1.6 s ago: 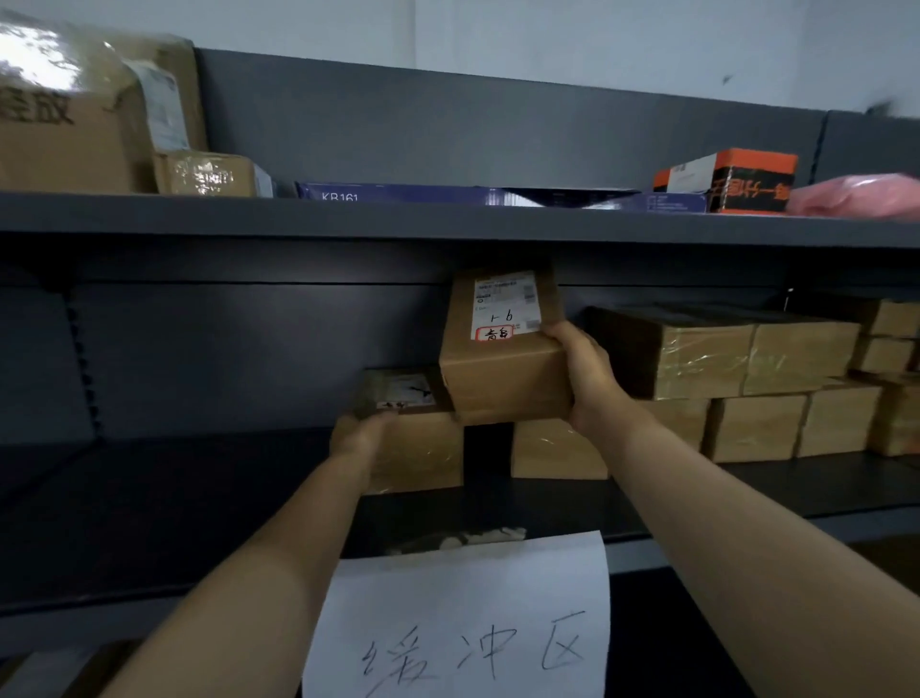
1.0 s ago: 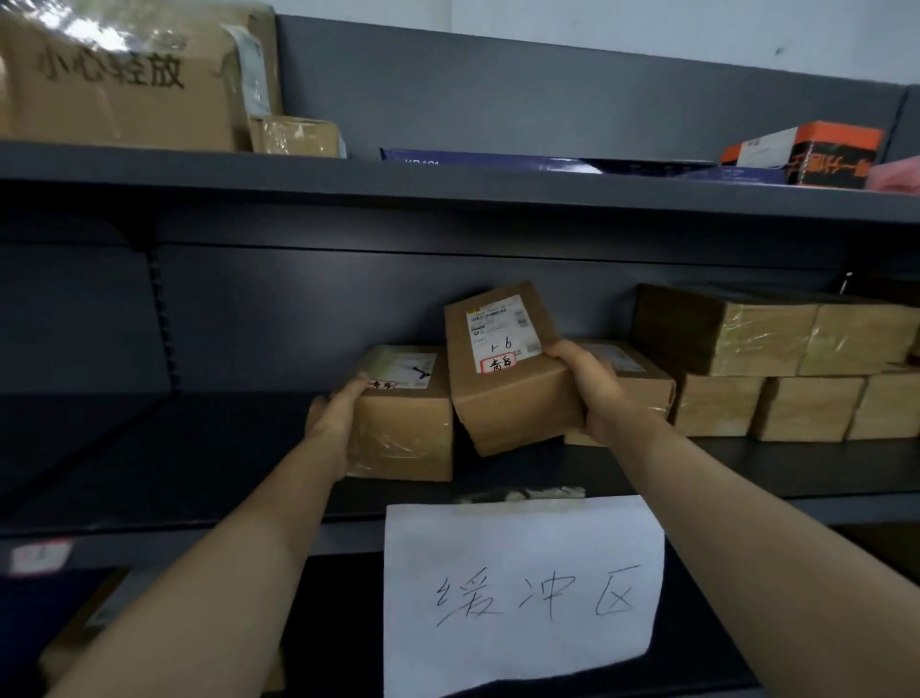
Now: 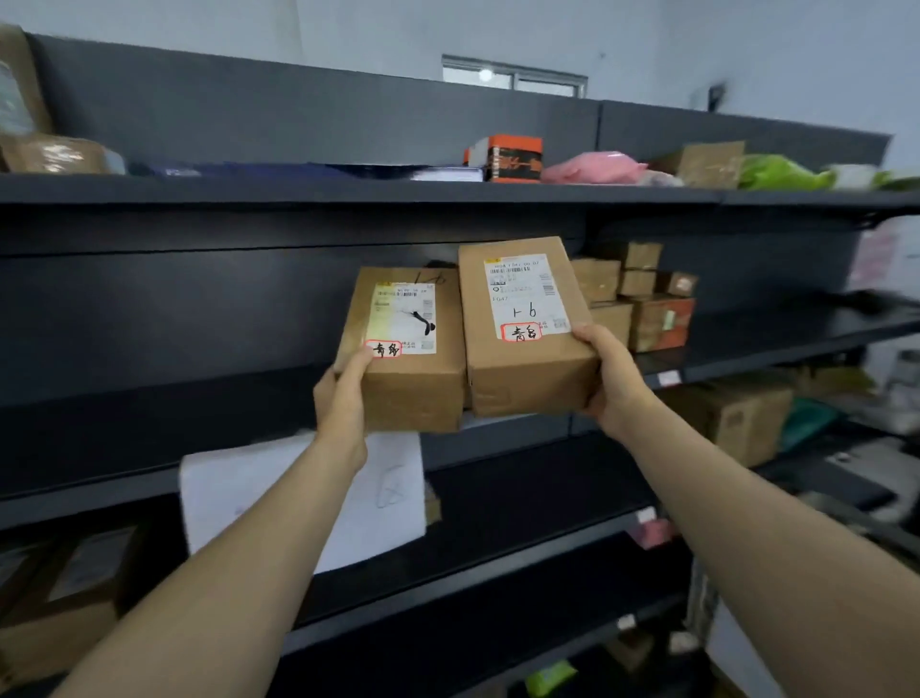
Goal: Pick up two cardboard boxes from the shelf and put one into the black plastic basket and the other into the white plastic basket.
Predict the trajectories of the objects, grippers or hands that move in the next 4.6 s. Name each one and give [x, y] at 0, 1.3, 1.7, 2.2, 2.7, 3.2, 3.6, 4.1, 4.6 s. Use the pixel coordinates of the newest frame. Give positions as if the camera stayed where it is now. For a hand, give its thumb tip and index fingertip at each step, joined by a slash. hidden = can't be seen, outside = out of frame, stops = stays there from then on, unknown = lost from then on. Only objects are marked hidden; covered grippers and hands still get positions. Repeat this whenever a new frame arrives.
cardboard box with white shipping label: [525, 325] outside outside outside outside outside outside outside hidden
cardboard box with black mark on label: [407, 347] outside outside outside outside outside outside outside hidden
left hand: [373, 346]/[370, 350] outside outside outside outside outside outside outside outside
right hand: [571, 326]/[564, 329] outside outside outside outside outside outside outside outside

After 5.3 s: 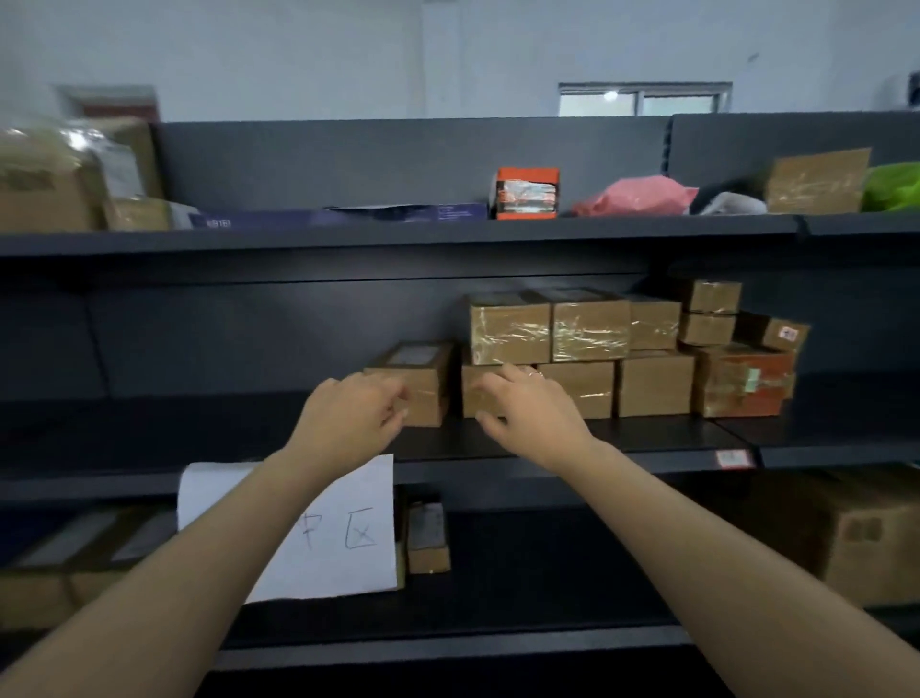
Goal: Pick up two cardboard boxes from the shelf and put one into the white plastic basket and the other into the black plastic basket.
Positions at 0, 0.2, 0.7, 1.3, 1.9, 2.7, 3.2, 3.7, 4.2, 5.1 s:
glossy taped cardboard box with scribbled label: [509, 328] [509, 328] [488, 320] [491, 312] [490, 324] [478, 323] [645, 388] outside outside outside
cardboard box with label marked 1-6: [411, 380] [411, 380] [411, 380] [411, 380] [405, 380] [384, 353] [486, 389] outside outside outside
left hand: [407, 401]/[408, 393] [397, 382]/[403, 364] [469, 321]/[471, 289] [468, 345]/[473, 309] [400, 357]/[385, 359] [369, 356]/[373, 348] [447, 386]/[463, 383] outside outside outside
right hand: [474, 405]/[466, 374] [458, 377]/[454, 342] [486, 320]/[501, 309] [511, 318]/[532, 319] [510, 311]/[523, 324] [505, 336]/[497, 338] [704, 414]/[694, 420] outside outside outside

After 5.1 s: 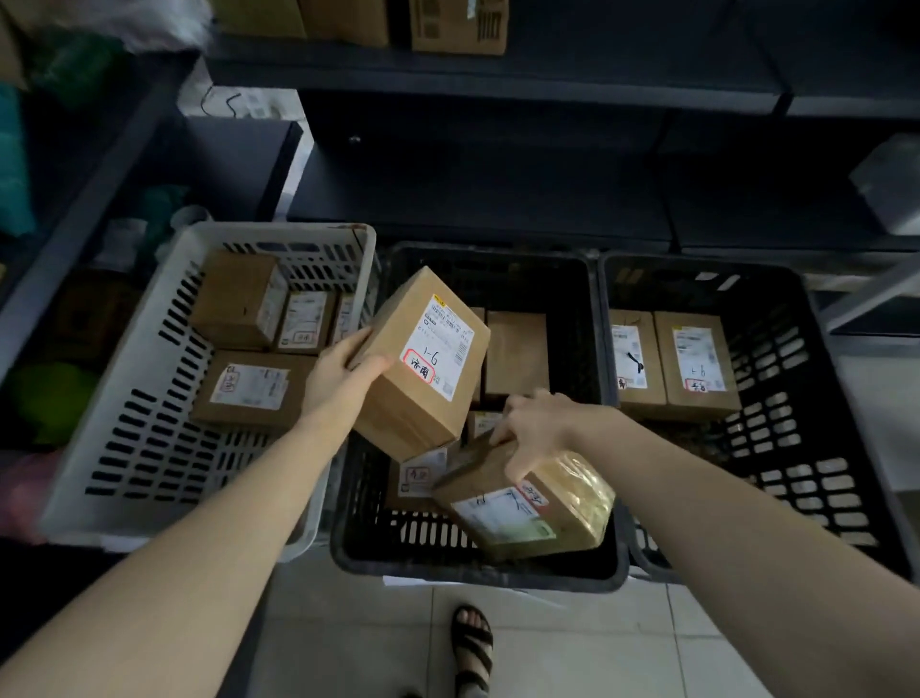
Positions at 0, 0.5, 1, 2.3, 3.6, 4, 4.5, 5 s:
glossy taped cardboard box with scribbled label: [529, 499] [535, 504] [541, 477] [507, 386] stops
cardboard box with label marked 1-6: [418, 363] [416, 378] [423, 385] [193, 319] [218, 476] [224, 480] [216, 466] [242, 448]
left hand: [396, 351]/[378, 324] [397, 367]/[380, 337] [400, 382]/[383, 348] [130, 336]/[148, 327] [208, 465]/[228, 432] [217, 439]/[234, 433] [225, 429]/[244, 410] [343, 342]/[357, 337]
right hand: [506, 480]/[490, 448] [499, 516]/[503, 492] [487, 501]/[494, 467] [363, 306]/[368, 292] [271, 454]/[275, 451] [273, 440]/[292, 458] [278, 433]/[280, 438] [396, 352]/[407, 338]

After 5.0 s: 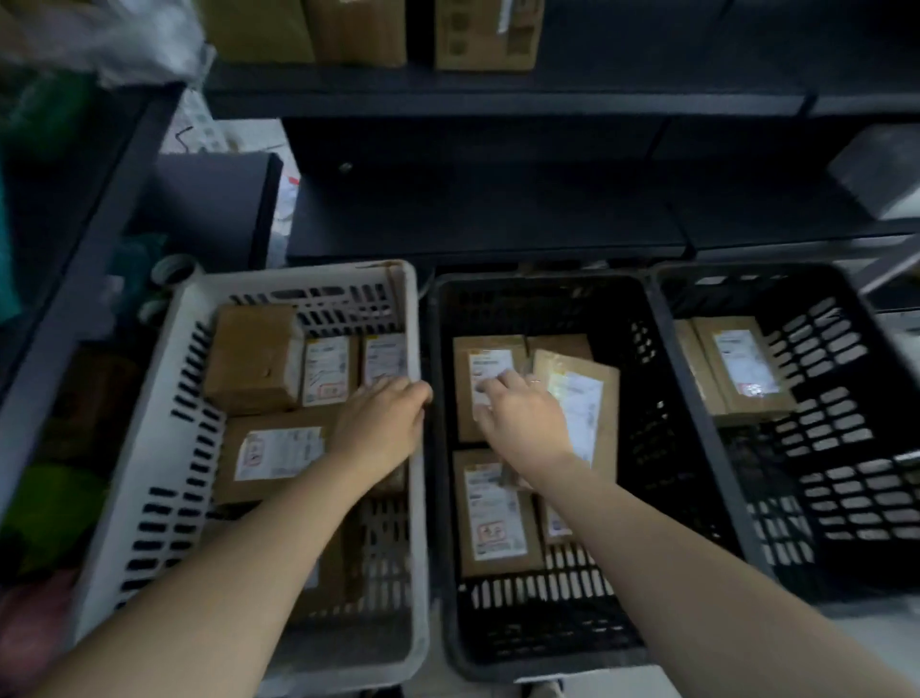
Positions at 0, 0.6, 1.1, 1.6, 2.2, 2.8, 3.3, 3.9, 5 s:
glossy taped cardboard box with scribbled label: [575, 417] [565, 431] [546, 402] [558, 383] [511, 373] [507, 371] [506, 358] [506, 376] [580, 434]
small cardboard box with large label: [558, 522] [558, 522] [558, 522] [558, 522] [564, 485] [586, 506] [587, 480] [582, 461] hidden
left hand: [422, 400]/[432, 390] [554, 425]/[518, 385] [506, 374]/[513, 388] [550, 392]/[538, 392] [510, 385]/[468, 370] [507, 385]/[474, 372] [505, 376]/[479, 366] [504, 391]/[480, 378] [579, 446]/[559, 447]
right hand: [480, 403]/[483, 383] [588, 404]/[594, 414] [577, 380]/[589, 361] [615, 351]/[586, 375] [539, 511]/[566, 443] [545, 515]/[571, 444] [565, 521]/[564, 439] [598, 479]/[533, 442] [612, 390]/[608, 376]

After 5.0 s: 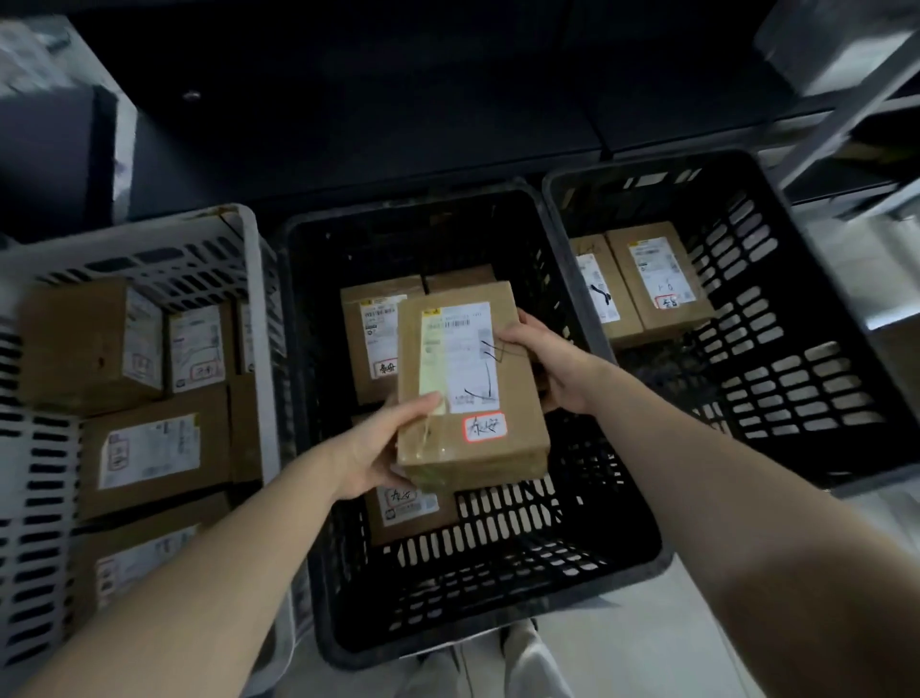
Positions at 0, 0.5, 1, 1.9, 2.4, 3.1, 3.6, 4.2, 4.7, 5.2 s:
glossy taped cardboard box with scribbled label: [469, 383] [525, 503] [534, 495] [534, 519] [496, 515] [503, 441] [465, 376] [479, 358] [480, 343] [505, 295]
cardboard box with red-circled label: [408, 499] [408, 499] [408, 499] [408, 499] [408, 499] [408, 499] [408, 499] [402, 466] [402, 459] [427, 472]
left hand: [448, 402]/[444, 402] [483, 443]/[479, 450] [495, 484]/[498, 468] [484, 471]/[472, 474] [471, 446]/[477, 465] [444, 387]/[457, 400] [440, 422]/[439, 399] [444, 472]/[384, 428] [454, 465]/[392, 414] [456, 460]/[400, 399]
right hand: [491, 330]/[494, 313] [517, 416]/[557, 450] [535, 449]/[530, 452] [529, 454]/[541, 457] [529, 462]/[539, 475] [531, 358]/[541, 378] [496, 390]/[512, 355] [493, 394]/[532, 349] [505, 377]/[542, 347] [543, 333]/[562, 306]

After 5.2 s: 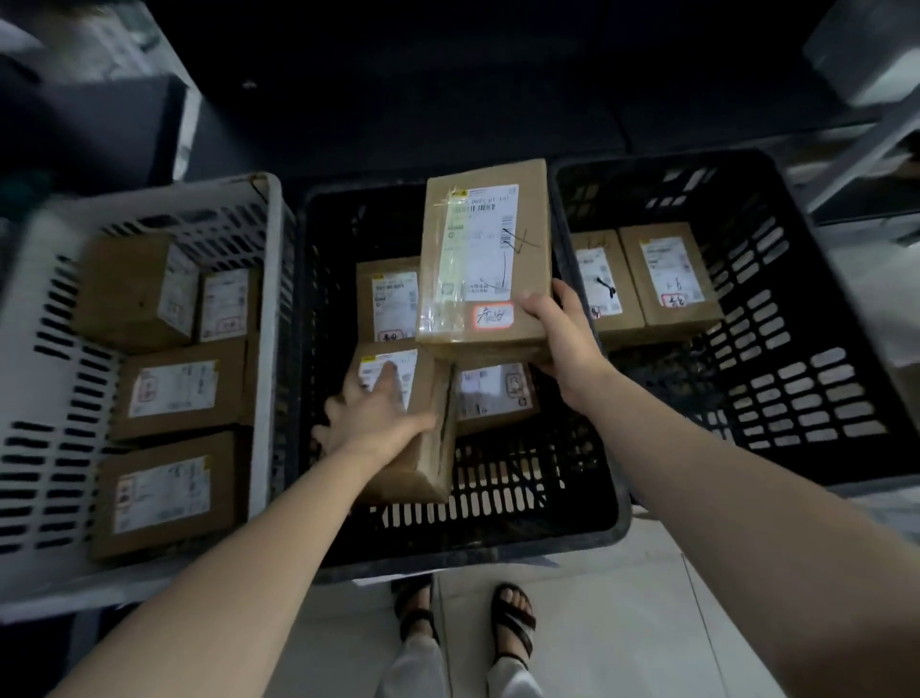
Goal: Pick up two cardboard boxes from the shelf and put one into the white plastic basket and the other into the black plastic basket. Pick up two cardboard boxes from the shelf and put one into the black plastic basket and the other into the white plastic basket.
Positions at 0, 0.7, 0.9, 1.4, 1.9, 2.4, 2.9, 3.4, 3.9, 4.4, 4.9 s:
glossy taped cardboard box with scribbled label: [486, 260] [489, 245] [483, 245] [467, 284] [442, 317] [407, 418] [381, 442] [382, 451] [382, 451] hidden hidden
cardboard box with red-circled label: [402, 422] [499, 454] [504, 452] [490, 469] [492, 473] [492, 473] [492, 473] [492, 473] [492, 473] hidden hidden
left hand: [432, 416]/[389, 357] [467, 504]/[540, 447] [480, 499]/[544, 444] [454, 467]/[437, 444] [373, 353]/[378, 350] [360, 388]/[351, 353] [374, 436]/[367, 405] [368, 416]/[383, 397] outside unknown
right hand: [520, 299]/[547, 282] [523, 280]/[552, 265] [509, 275]/[540, 261] [497, 313]/[530, 301] [478, 336]/[506, 318] [399, 437]/[459, 397] [406, 462]/[412, 416] [414, 422]/[414, 389] [58, 515]/[72, 416] unknown

